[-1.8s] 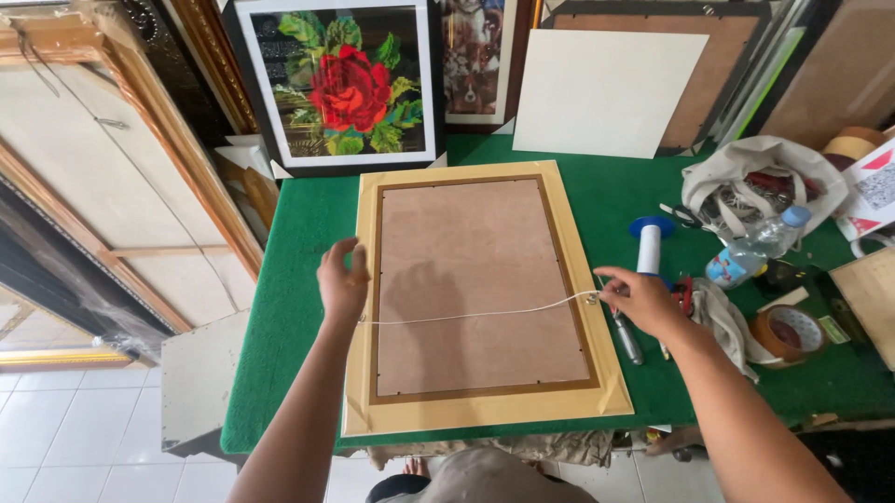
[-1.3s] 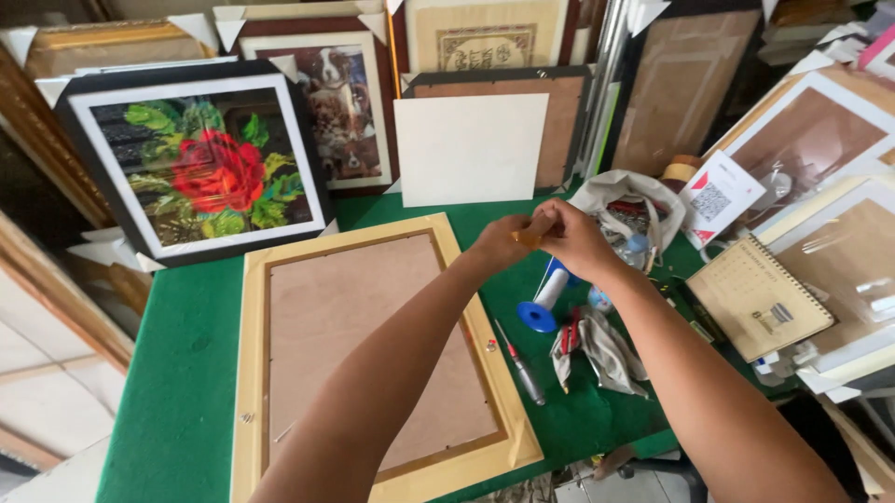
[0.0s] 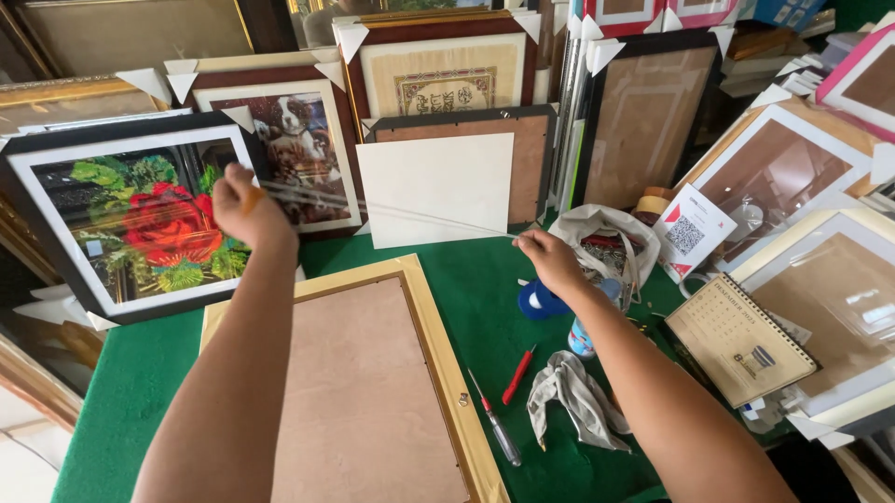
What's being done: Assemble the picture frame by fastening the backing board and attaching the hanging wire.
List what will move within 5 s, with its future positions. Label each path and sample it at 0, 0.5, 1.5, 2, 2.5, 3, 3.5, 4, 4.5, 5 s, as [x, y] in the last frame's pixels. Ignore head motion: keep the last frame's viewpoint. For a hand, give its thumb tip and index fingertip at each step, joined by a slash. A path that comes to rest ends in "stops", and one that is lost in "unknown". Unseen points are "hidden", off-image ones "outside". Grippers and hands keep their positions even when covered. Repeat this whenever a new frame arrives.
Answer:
white hanging cord: [385, 212] [388, 320] [376, 343] [364, 338] [365, 336] [376, 340] [376, 340] [372, 336] [345, 333] [313, 352]
blue spool of white cord: [544, 298] [565, 290] [507, 350] stops
red utility knife: [517, 376] [517, 376] [517, 376] [514, 385] [492, 328] [518, 308] [487, 299] [521, 294] [535, 315] [535, 315]
left hand: [233, 171]/[252, 178] [463, 253]/[463, 258] [494, 307]/[491, 318] [475, 284]/[478, 303] [482, 275]/[480, 294] [502, 289]/[507, 309] [470, 296]/[471, 308] [434, 309]/[438, 301] [402, 304]/[398, 297] [315, 397]/[307, 383]
right hand: [516, 238]/[514, 238] [475, 275]/[474, 274] [519, 337]/[526, 345] [513, 389]/[525, 390] [499, 336]/[500, 332] [511, 322]/[521, 305] [496, 306]/[493, 289] [535, 297]/[540, 282] [423, 300]/[412, 308] [307, 364]/[305, 364]

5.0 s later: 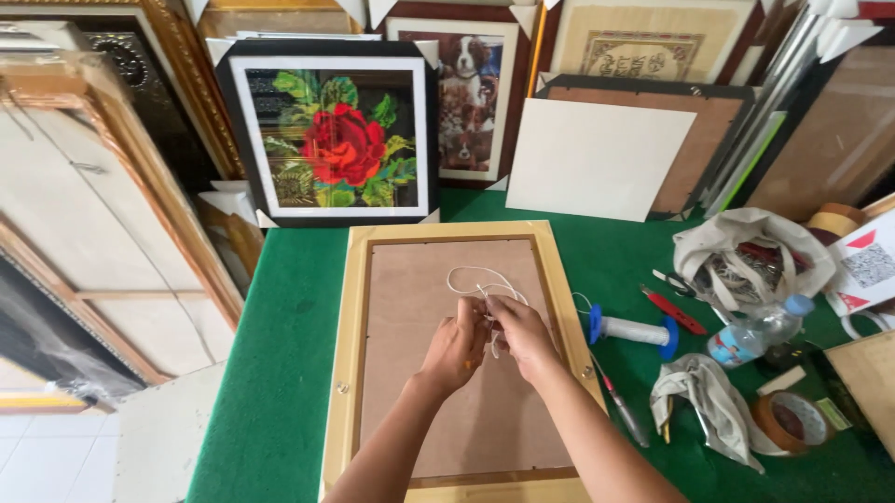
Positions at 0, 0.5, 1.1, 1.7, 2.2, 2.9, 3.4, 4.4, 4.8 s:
white hanging cord: [492, 291] [470, 317] [460, 322] [453, 322] [447, 319] [352, 348] [435, 333] [469, 358] [439, 304]
left hand: [486, 332]/[481, 318] [389, 347]/[386, 335] [330, 402]/[331, 396] [331, 393]/[328, 390] [322, 387]/[323, 384] [283, 265]/[297, 271] [436, 311]/[430, 296] [485, 338]/[478, 310] [424, 312]/[430, 335]
right hand: [488, 301]/[480, 300] [409, 320]/[402, 321] [350, 393]/[352, 388] [331, 398]/[335, 393] [317, 398]/[321, 392] [388, 314]/[391, 323] [459, 337]/[451, 331] [495, 329]/[498, 297] [523, 247]/[533, 231]

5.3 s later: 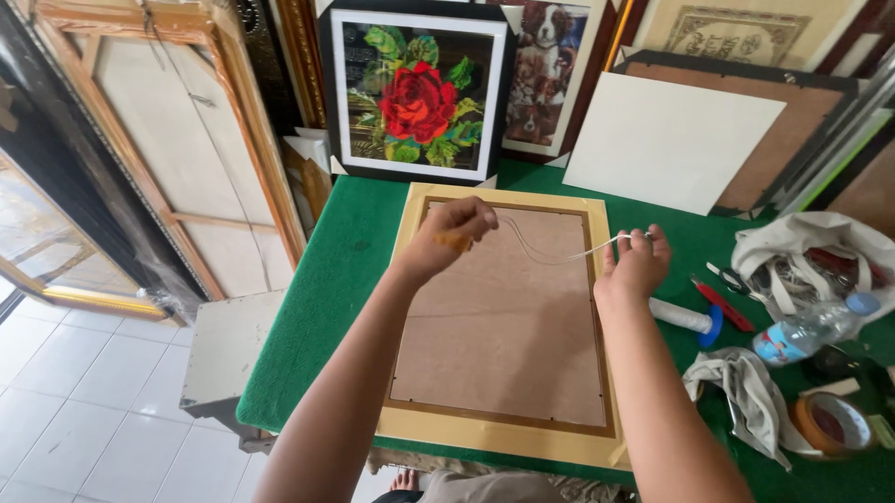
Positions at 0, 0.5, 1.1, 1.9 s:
white hanging cord: [529, 251] [563, 395] [556, 399] [550, 393]
left hand: [495, 216]/[497, 226] [580, 371]/[578, 366] [617, 348]/[612, 352] [622, 337]/[629, 342]
right hand: [638, 233]/[654, 230] [680, 317]/[698, 312] [634, 359]/[661, 343] [630, 345]/[652, 318]

